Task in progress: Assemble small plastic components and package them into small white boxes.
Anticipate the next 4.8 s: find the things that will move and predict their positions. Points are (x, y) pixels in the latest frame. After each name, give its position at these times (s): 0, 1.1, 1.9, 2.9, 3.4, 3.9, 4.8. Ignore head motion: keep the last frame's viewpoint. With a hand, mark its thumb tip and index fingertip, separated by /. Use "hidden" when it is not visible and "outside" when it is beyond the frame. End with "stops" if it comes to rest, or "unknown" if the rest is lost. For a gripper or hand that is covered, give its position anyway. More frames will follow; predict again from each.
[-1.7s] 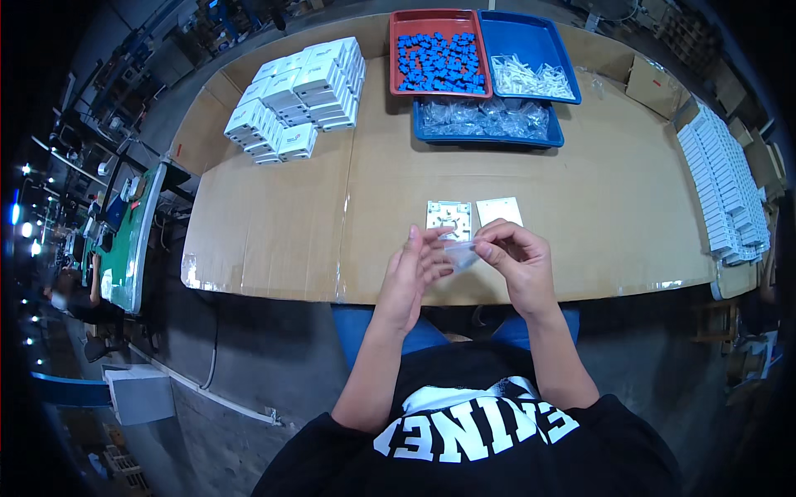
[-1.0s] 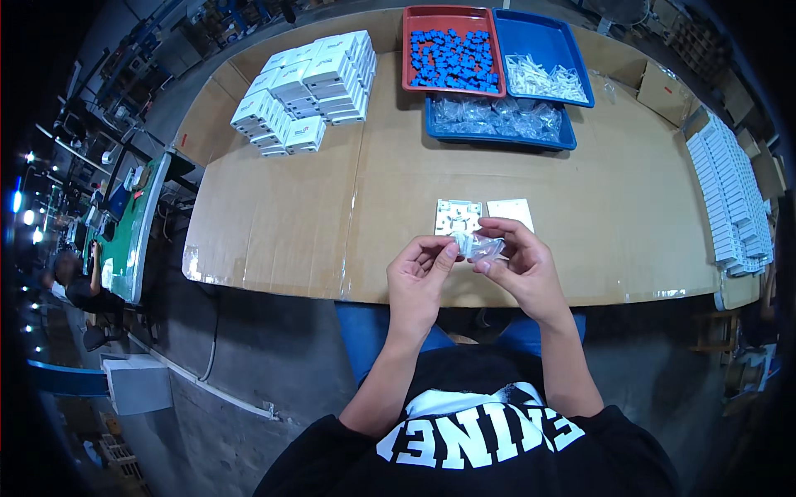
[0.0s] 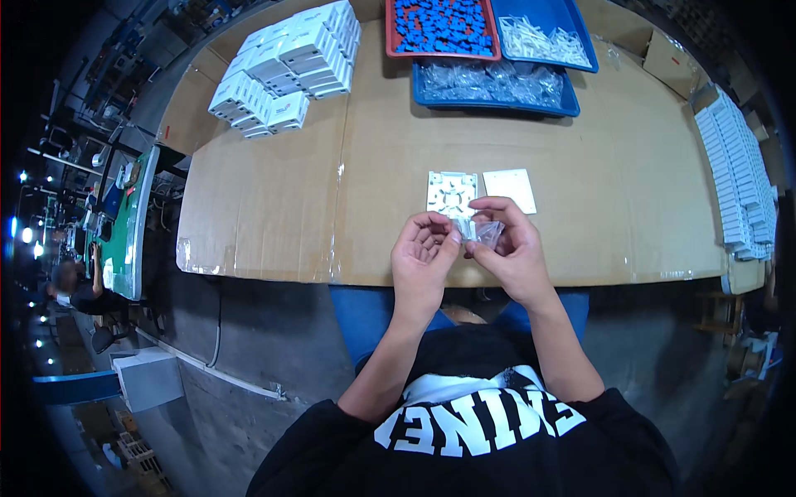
small clear bag of hardware: (478, 232) (459, 224) (456, 230) (468, 232) (454, 201) stops
left hand: (458, 237)/(449, 221) (451, 231)/(429, 201) (445, 230)/(432, 205) (456, 237)/(462, 228) (446, 203)/(442, 194) (445, 228)/(445, 207) (448, 240)/(450, 200)
right hand: (472, 243)/(477, 207) (478, 229)/(478, 200) (472, 228)/(466, 215) (486, 230)/(479, 227) (479, 206)/(473, 200) (474, 215)/(471, 209) (483, 181)/(478, 180)

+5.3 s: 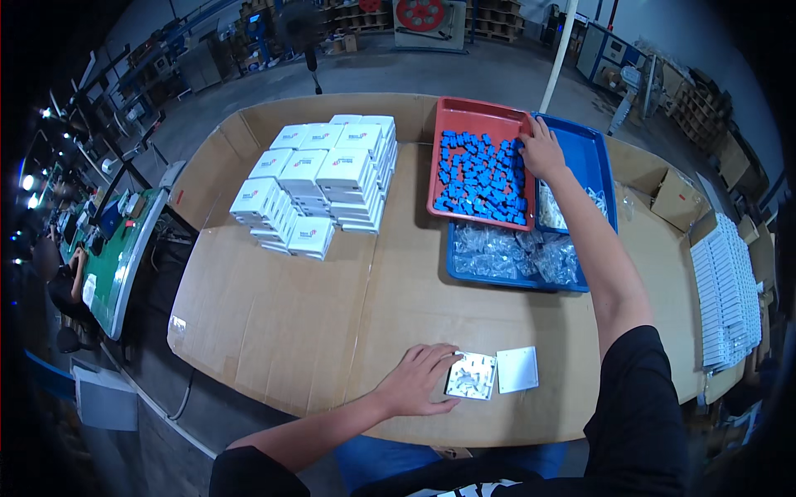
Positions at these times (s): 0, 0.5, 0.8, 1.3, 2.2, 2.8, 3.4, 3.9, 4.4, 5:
small clear bag of hardware: (470, 376) (470, 376) (470, 376) (470, 376) (466, 372) (463, 369) (445, 402) (468, 406) (472, 405) (474, 411)
white plastic box base: (470, 375) (470, 375) (470, 375) (470, 375) (464, 376) (465, 372) (447, 407) (471, 411) (474, 411) (477, 417)
white square box lid: (517, 369) (517, 369) (517, 369) (517, 369) (517, 369) (520, 377) (518, 389) (538, 388) (489, 399) (484, 416)
small blue plastic connector: (520, 144) (555, 147) (595, 248) (496, 352) (463, 355) (474, 350) (466, 410) (490, 413) (493, 412) (495, 419)
left hand: (457, 400)/(460, 356) (449, 403)/(457, 363) (451, 389)/(459, 347) (451, 394)/(454, 351) (455, 393)/(456, 342) (453, 388)/(454, 345) (415, 381)/(462, 368) (440, 384)/(490, 380) (444, 386)/(484, 381) (456, 384)/(493, 382)
right hand: (525, 149)/(522, 136) (558, 161)/(569, 161) (591, 254)/(610, 260) (487, 361)/(496, 342) (462, 372)/(463, 357) (523, 392)/(528, 368) (508, 397)/(525, 372) (562, 369)/(529, 345) (499, 397)/(477, 374) (480, 413)/(464, 393)

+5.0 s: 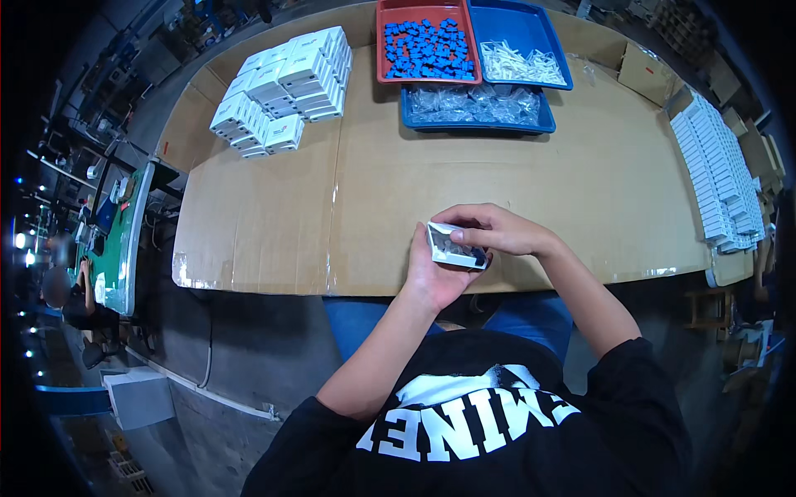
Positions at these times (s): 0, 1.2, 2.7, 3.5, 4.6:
white plastic box base: (455, 248) (462, 244) (460, 240) (457, 253) (461, 270)
white square box lid: (453, 229) (457, 220) (457, 218) (453, 232) (469, 265)
right hand: (452, 233)/(436, 224) (457, 225)/(441, 216) (461, 233)/(440, 205) (459, 243)/(440, 223) (467, 309)/(451, 245)

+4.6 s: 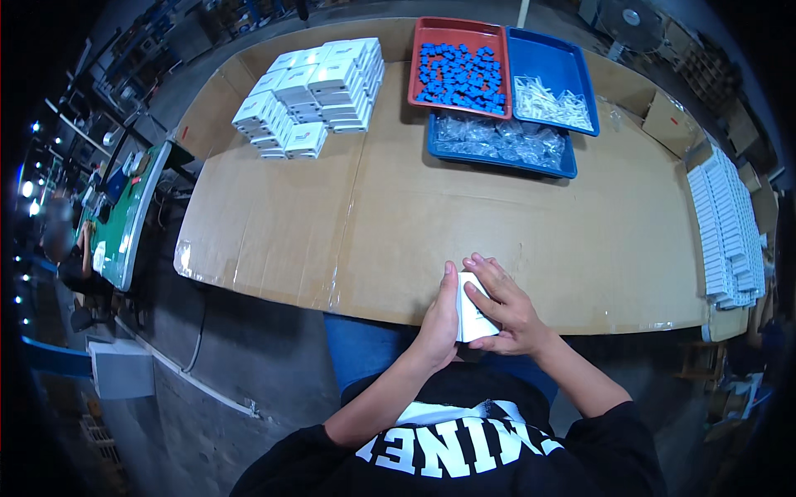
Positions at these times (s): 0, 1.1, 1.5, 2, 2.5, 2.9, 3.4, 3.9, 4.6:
white plastic box base: (468, 309) (470, 295) (489, 251) (497, 292) (497, 317) (499, 284) (501, 287) (455, 279) (703, 273)
white square box lid: (478, 307) (470, 306) (487, 262) (496, 305) (497, 329) (496, 297) (502, 293) (453, 286) (703, 277)
left hand: (450, 261)/(491, 264) (466, 313)/(477, 286) (437, 264)/(426, 227) (483, 311)/(483, 268) (486, 340)/(493, 299) (478, 304)/(470, 270) (468, 293)/(475, 272) (457, 298)/(460, 283) (553, 324)/(563, 286)
right hand: (468, 348)/(462, 285) (482, 311)/(476, 276) (508, 272)/(515, 240) (510, 315)/(514, 279) (510, 337)/(514, 303) (508, 308)/(517, 272) (520, 286)/(520, 263) (510, 284)/(511, 255) (695, 271)/(713, 276)

